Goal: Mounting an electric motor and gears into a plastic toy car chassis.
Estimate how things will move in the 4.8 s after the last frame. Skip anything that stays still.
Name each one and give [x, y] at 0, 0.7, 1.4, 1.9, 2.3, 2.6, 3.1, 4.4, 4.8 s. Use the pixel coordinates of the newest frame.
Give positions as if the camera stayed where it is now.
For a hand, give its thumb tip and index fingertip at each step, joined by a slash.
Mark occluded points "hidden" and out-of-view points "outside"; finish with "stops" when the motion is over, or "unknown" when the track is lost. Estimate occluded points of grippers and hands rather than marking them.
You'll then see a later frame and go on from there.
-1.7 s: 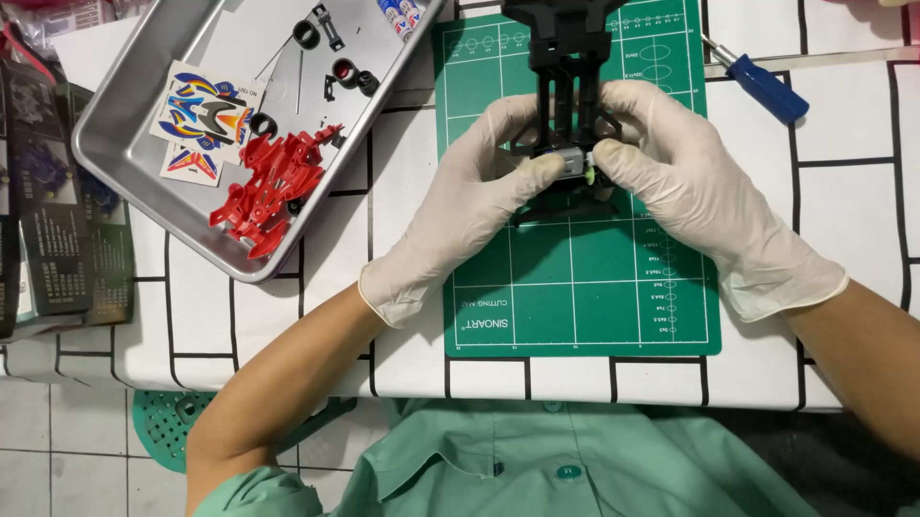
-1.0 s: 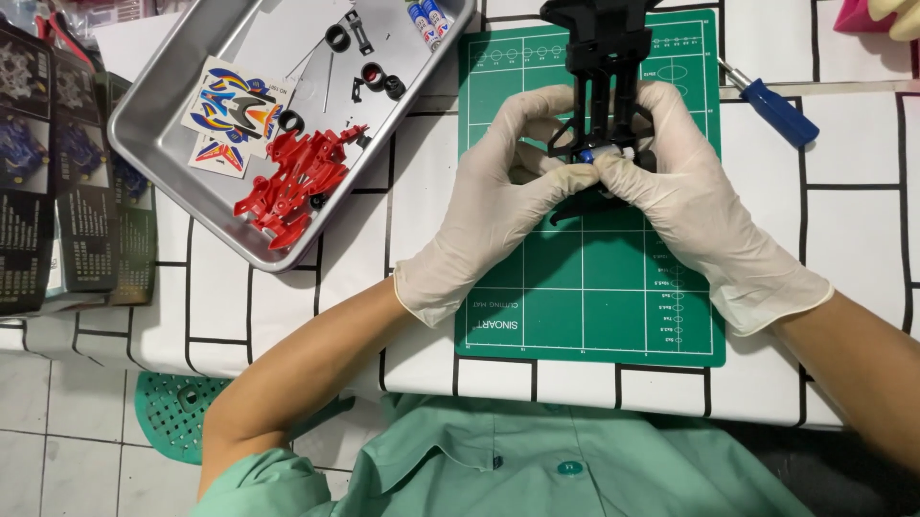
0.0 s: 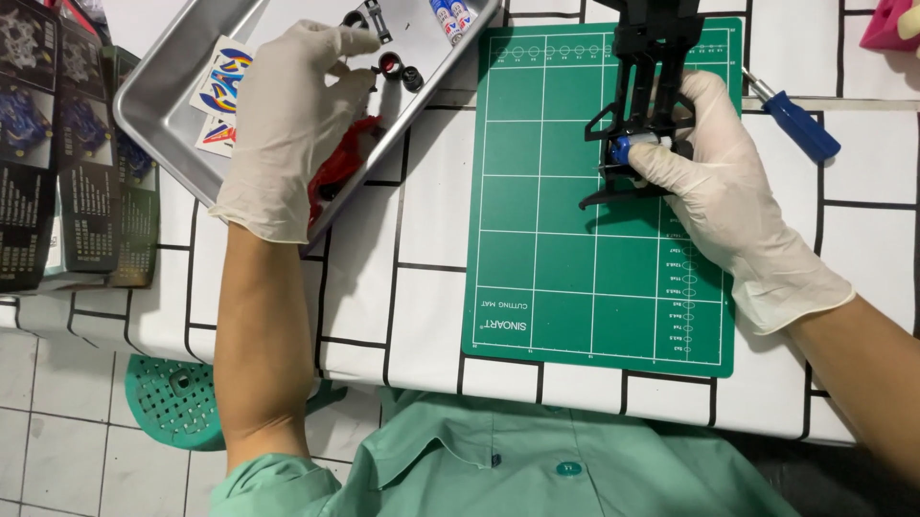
small black wheel hub: [413, 79] [400, 73] [572, 155] [575, 160] stops
left hand: [359, 76]/[377, 44] [407, 75]/[407, 65] [573, 178]/[574, 141] [575, 183]/[577, 146] [574, 185]/[576, 149] [578, 185]/[577, 155] [578, 189]/[573, 155] [582, 191]/[575, 157] [581, 182]/[578, 161]

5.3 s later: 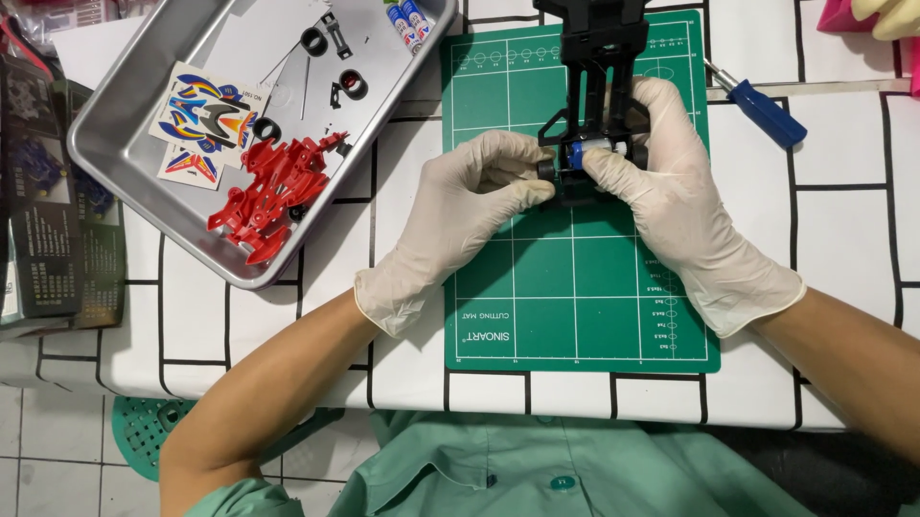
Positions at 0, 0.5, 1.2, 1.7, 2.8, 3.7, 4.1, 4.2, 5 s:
right hand: [586, 148]/[600, 98] [584, 155]/[600, 102] [586, 153]/[603, 99] [584, 156]/[607, 94] [583, 156]/[604, 99] [578, 157]/[599, 103] [577, 159]/[598, 106] [579, 157]/[596, 103] [559, 191]/[607, 84]

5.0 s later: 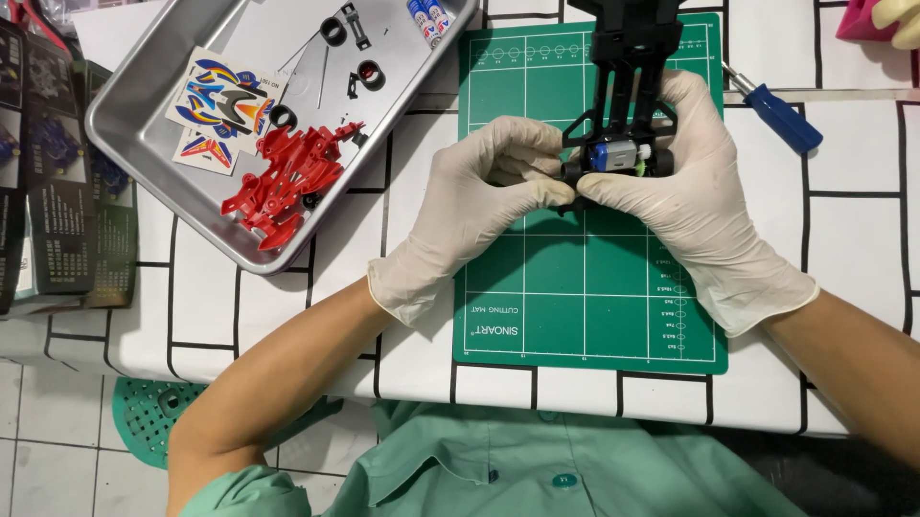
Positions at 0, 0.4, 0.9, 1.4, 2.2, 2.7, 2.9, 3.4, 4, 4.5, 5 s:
black toy car chassis with motor: [627, 89] [631, 89] [630, 88] [648, 77] [629, 85] stops
black rubber tire: [371, 75] [370, 74] [369, 73] [545, 143] [562, 161] [565, 165] stops
left hand: [573, 202]/[556, 150] [387, 65]/[418, 19] [367, 81]/[374, 58] [545, 166]/[544, 117] [560, 184]/[562, 143] [558, 192]/[557, 147] stops
right hand: [577, 185]/[628, 81] [575, 179]/[631, 84] [573, 178]/[627, 83] [582, 166]/[642, 69] [577, 174]/[628, 82] [576, 174]/[622, 86] [576, 175]/[622, 94] [577, 178]/[617, 105] [583, 176]/[626, 87] stops

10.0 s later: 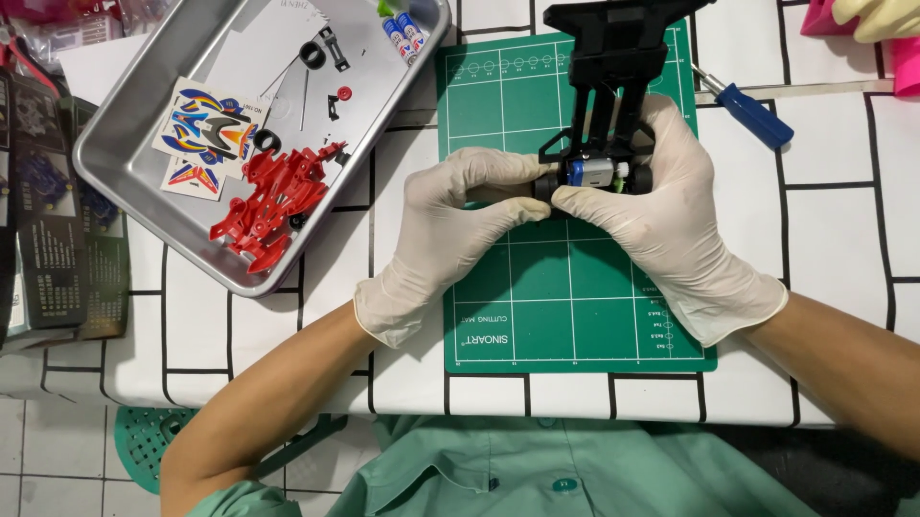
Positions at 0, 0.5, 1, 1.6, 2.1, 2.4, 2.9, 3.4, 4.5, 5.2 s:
left hand: [545, 215]/[534, 173] [541, 202]/[534, 155] [542, 208]/[530, 170] [540, 198]/[535, 154] [538, 204]/[529, 172] [537, 211]/[528, 169] [540, 212]/[530, 175] [543, 217]/[533, 178] [541, 200]/[535, 163] [547, 210]/[541, 168]

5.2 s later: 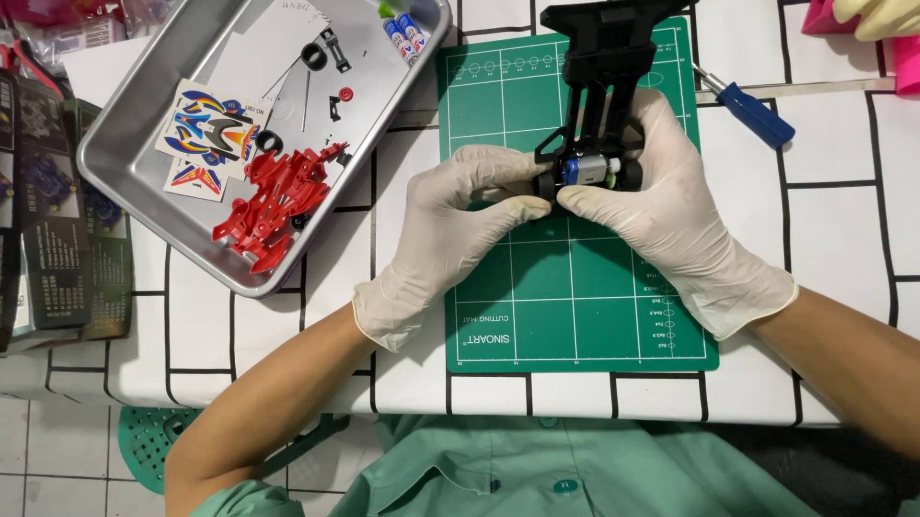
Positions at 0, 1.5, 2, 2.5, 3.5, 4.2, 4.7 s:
black toy car chassis with motor: [599, 105] [579, 111] [569, 119] [570, 134] [563, 147] stops
black rubber tire: [545, 185] [531, 184] [522, 189] [528, 190] stops
left hand: [547, 209]/[540, 166] [533, 188]/[536, 157] [523, 195]/[527, 140] [534, 203]/[530, 138] [510, 165]/[499, 138] [287, 125]/[289, 108] [280, 113]/[277, 100]
right hand: [559, 189]/[588, 98] [558, 192]/[565, 111] [576, 162]/[557, 117] [585, 152]/[578, 114] [593, 135]/[590, 125] [618, 111]/[618, 106] [615, 112]/[616, 107]

